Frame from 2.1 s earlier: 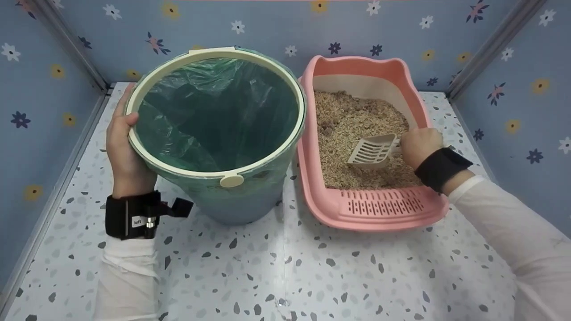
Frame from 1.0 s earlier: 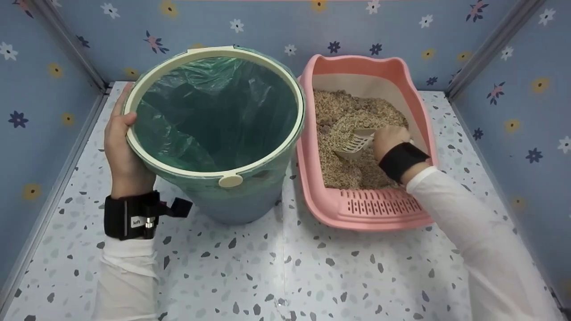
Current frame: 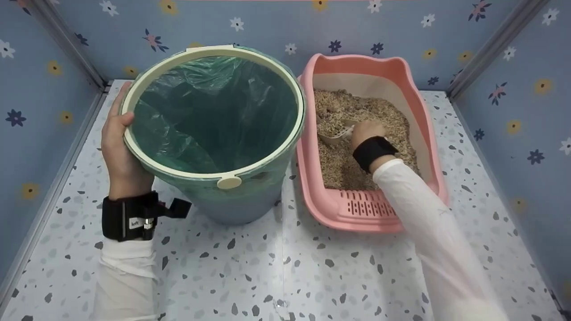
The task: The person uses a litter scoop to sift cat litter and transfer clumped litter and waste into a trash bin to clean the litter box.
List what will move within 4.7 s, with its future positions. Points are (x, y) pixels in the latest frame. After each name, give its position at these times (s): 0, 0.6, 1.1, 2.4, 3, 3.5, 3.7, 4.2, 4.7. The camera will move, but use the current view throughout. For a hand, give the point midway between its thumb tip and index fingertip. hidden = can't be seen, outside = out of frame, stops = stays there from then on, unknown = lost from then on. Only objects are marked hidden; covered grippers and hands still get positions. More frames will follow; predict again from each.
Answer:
white slotted litter scoop: (338, 133) (334, 127) (333, 124) (332, 111) (343, 89) (358, 77) (363, 72) (364, 74) (358, 89)
right hand: (354, 136) (342, 138) (339, 137) (333, 133) (349, 120) (361, 110) (366, 107) (369, 108) (371, 113)

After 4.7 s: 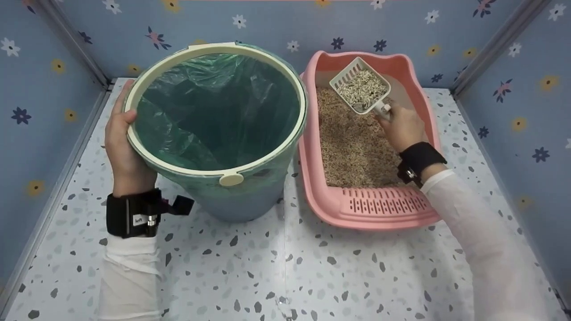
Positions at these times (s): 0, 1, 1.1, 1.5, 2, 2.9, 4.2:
white slotted litter scoop: (360, 86) (364, 98) (364, 99) (360, 104) (361, 109) (365, 99) (366, 104)
right hand: (374, 111) (385, 124) (384, 127) (376, 135) (386, 139) (395, 120) (391, 138)

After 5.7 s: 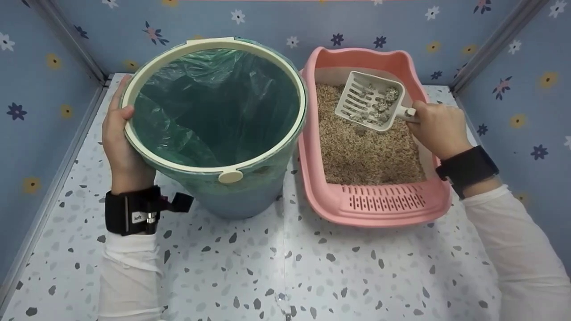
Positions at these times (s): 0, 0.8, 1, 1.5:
white slotted litter scoop: (370, 101) (370, 109) (372, 107) (377, 88)
right hand: (406, 114) (404, 129) (404, 127) (414, 109)

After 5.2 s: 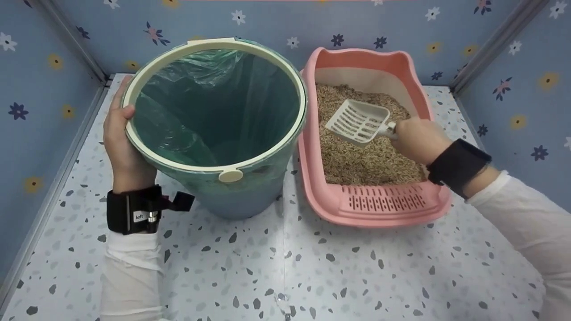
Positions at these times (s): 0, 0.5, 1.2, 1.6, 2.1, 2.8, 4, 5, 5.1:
white slotted litter scoop: (359, 122) (348, 156) (335, 141) (335, 136) (333, 127) (333, 116) (352, 77) (359, 65) (356, 70)
right hand: (391, 138) (377, 159) (352, 154) (348, 149) (341, 139) (338, 133) (358, 109) (373, 101) (374, 102)

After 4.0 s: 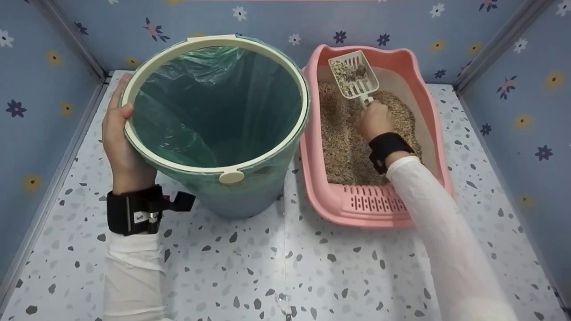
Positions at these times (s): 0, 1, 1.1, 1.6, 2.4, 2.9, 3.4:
white slotted litter scoop: (354, 75) (362, 62) (359, 68) (358, 84) (356, 94) (356, 97) (364, 91)
right hand: (360, 108) (376, 99) (377, 101) (385, 109) (364, 128) (373, 129) (393, 116)

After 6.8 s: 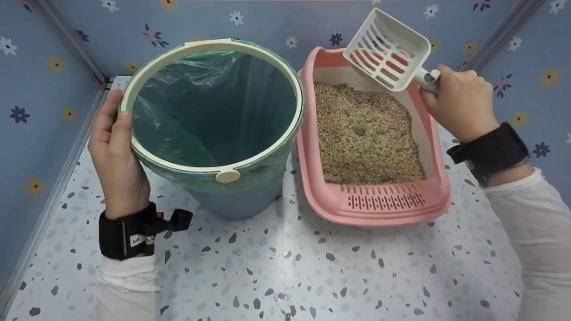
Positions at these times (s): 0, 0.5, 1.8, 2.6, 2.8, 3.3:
white slotted litter scoop: (387, 51) (395, 84) (394, 94) (394, 95) (395, 95) (404, 97)
left hand: (117, 99) (229, 155) (386, 207) (387, 206) (384, 206) (372, 212)
right hand: (429, 87) (425, 110) (420, 112) (421, 113) (421, 115) (427, 125)

